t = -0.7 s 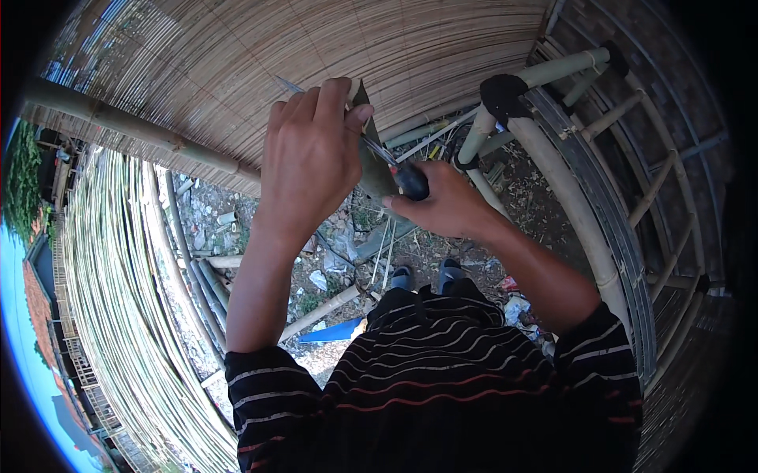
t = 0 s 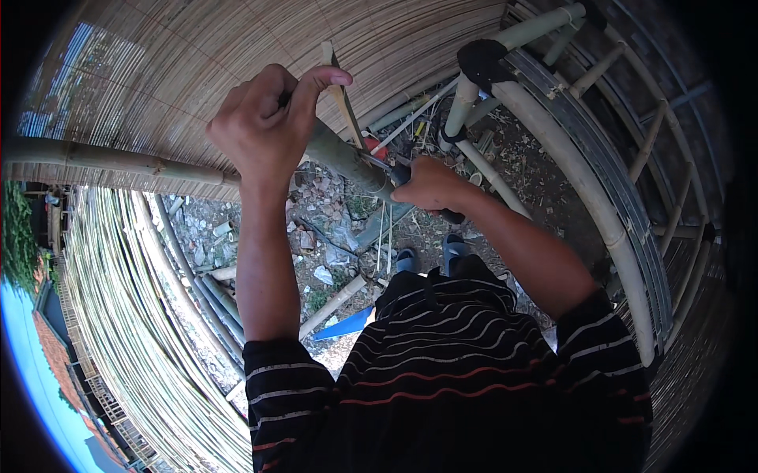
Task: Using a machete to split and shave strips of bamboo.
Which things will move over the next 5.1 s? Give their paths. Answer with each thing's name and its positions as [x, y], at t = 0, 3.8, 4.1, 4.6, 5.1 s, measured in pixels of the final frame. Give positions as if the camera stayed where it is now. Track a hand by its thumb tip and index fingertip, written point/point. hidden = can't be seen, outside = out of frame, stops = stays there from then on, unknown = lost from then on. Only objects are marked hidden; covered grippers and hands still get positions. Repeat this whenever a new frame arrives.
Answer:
machete with black handle: [397, 175] [432, 240] [458, 233] [413, 54] [346, 108]
wide split bamboo slat: [343, 157] [310, 93] [316, 87] [350, 146] [380, 171]
narrow bamboo strip: [349, 115] [439, 132] stops
left hand: [319, 68]/[294, 102] [250, 29]/[238, 46] [326, 76]/[270, 21] [374, 157]/[350, 137] [396, 182]/[385, 168]
right hand: [403, 193]/[416, 194] [443, 267]/[452, 268] [460, 243]/[472, 240] [492, 168]/[460, 170] [456, 200]/[423, 209]

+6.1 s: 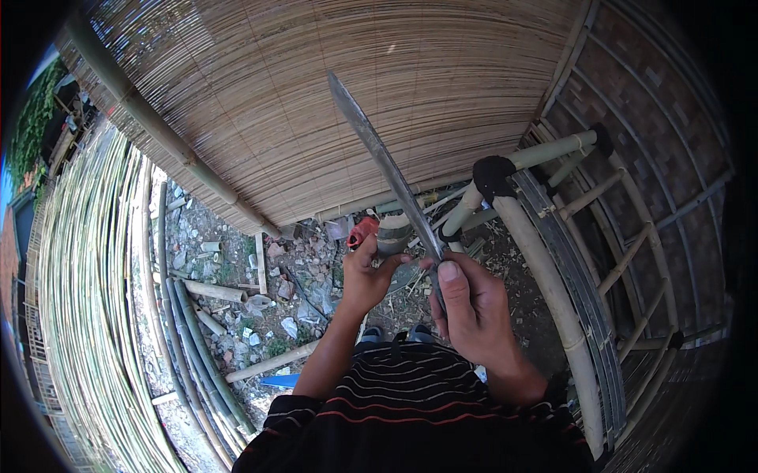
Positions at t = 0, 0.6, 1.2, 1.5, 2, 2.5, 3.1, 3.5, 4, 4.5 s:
machete with black handle: [394, 177] [398, 172] [419, 168] [408, 207] [398, 234] [375, 237] [392, 252] [375, 276] [381, 249] [370, 247]
wide split bamboo slat: [392, 242] [394, 241] [405, 245] [393, 255] [383, 239] [344, 228] [364, 232] [368, 220] [367, 221] [346, 219]
narrow bamboo strip: hidden hidden hidden hidden [395, 199] [345, 192] [371, 195] [350, 201] [366, 187] [359, 188]
left hand: [404, 258]/[395, 238] [405, 259]/[395, 237] [401, 263]/[381, 231] [360, 169]/[350, 110] [339, 170]/[331, 189] [314, 197]/[311, 197] [327, 217]/[328, 210] [330, 189]/[320, 139] [380, 148]/[376, 122] [369, 151]/[334, 160]
right hand: [449, 264]/[425, 268] [457, 259]/[430, 265] [451, 273]/[448, 274] [447, 266]/[463, 274] [441, 248]/[449, 241] [386, 270]/[400, 264] [403, 281]/[410, 276] [361, 284]/[383, 292] [381, 266]/[394, 265] [377, 274]/[386, 267]

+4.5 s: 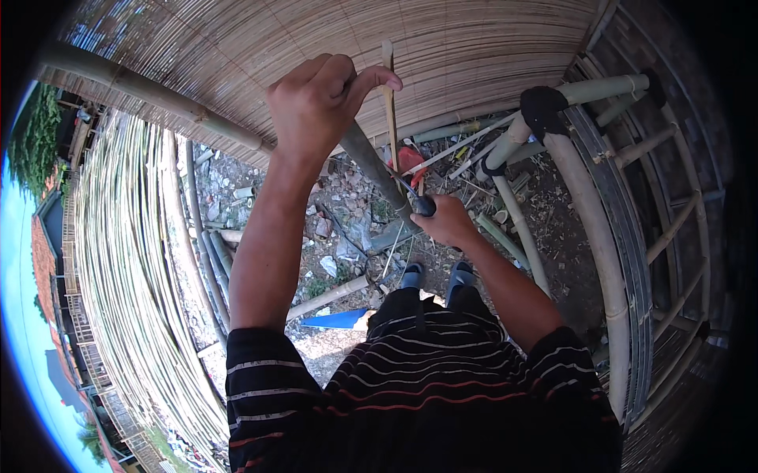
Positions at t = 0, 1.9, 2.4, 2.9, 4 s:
machete with black handle: [406, 186] [422, 226] [435, 205] [464, 264] [528, 288]
wide split bamboo slat: [371, 163] hidden hidden hidden [316, 93]
narrow bamboo strip: [392, 118] [398, 141] [436, 153] [439, 137] [439, 137]
right hand: [415, 216]/[425, 208] [435, 245]/[439, 243] [464, 213]/[464, 213] [460, 295]/[466, 297] [520, 310]/[529, 313]

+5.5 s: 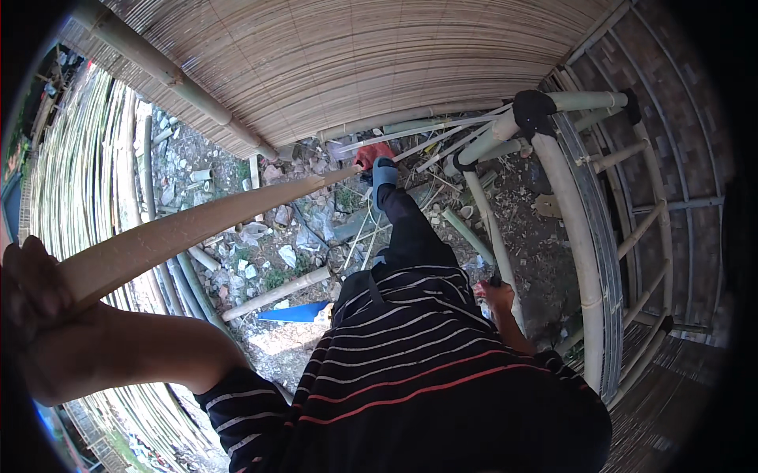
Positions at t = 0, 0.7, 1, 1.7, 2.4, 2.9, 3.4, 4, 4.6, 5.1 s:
machete with black handle: [493, 270] [407, 223] [331, 266] [353, 241] [333, 270] [350, 230] [341, 231] [342, 245] [353, 234] [376, 220]
wide split bamboo slat: [219, 215] [375, 201] [388, 223] [328, 273] [308, 273] [319, 233] [297, 265] [286, 267] [265, 264] [269, 263]
long forked bamboo shaving: hidden hidden hidden hidden [371, 214] [360, 210] [357, 210] [349, 214] [345, 196] [340, 195]
right hand: [482, 283]/[492, 289] [434, 264]/[440, 272] [395, 287]/[402, 289] [385, 264]/[397, 274] [375, 277]/[385, 279] [374, 248]/[384, 257] [366, 252]/[376, 261] [374, 250]/[384, 259] [381, 245]/[385, 253] [386, 236]/[392, 249]

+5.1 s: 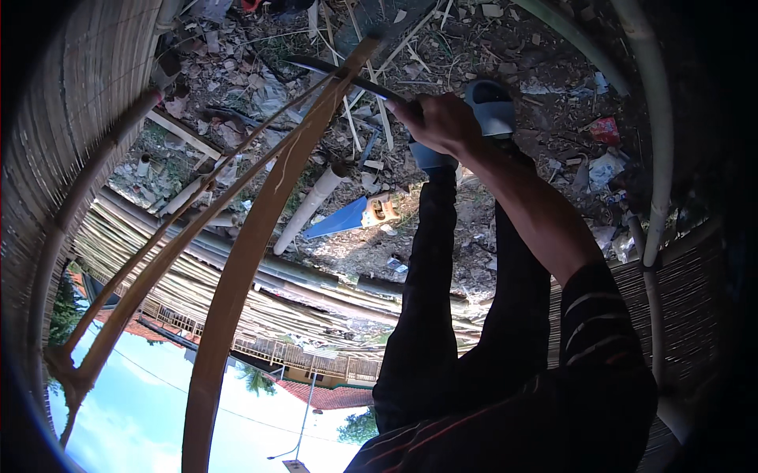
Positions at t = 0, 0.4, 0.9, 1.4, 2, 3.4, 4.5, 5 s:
machete with black handle: [353, 80] [348, 83] [359, 95] [404, 61] [512, 105] [275, 238] [380, 61] [418, 37]
wide split bamboo slat: [252, 242] [246, 234] [240, 227] [250, 230] [250, 271] [291, 280] [306, 240] [305, 239]
long forked bamboo shaving: [184, 231] [152, 175] [174, 219] [208, 215] [304, 43] stops
right hand: [393, 110]/[421, 123] [390, 115]/[411, 126] [412, 120]/[428, 121] [430, 83]/[453, 105] [522, 135]/[498, 171] [331, 283]/[365, 278] [416, 89]/[439, 105] [449, 57]/[472, 71]

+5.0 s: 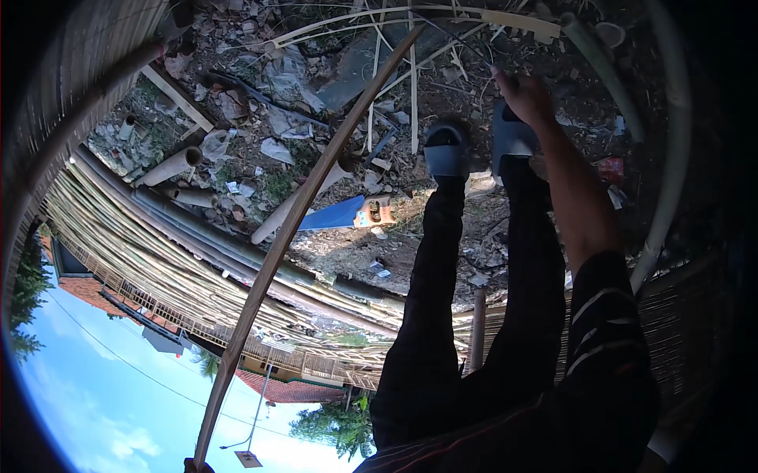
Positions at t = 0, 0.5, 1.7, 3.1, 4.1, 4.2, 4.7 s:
machete with black handle: [464, 45] [494, 39] [351, 167] [256, 307] [322, 184] [409, 74] [382, 106]
wide split bamboo slat: [287, 233] [234, 337] [262, 296] [252, 346] [267, 260] [276, 253] [257, 238]
left hand: [178, 458]/[183, 468] outside outside outside outside outside unknown
right hand: [493, 73]/[507, 91] [562, 200]/[548, 208] [425, 236]/[444, 232] [348, 356]/[389, 351] [418, 209]/[441, 204] [452, 126]/[468, 145] [446, 132]/[460, 130]

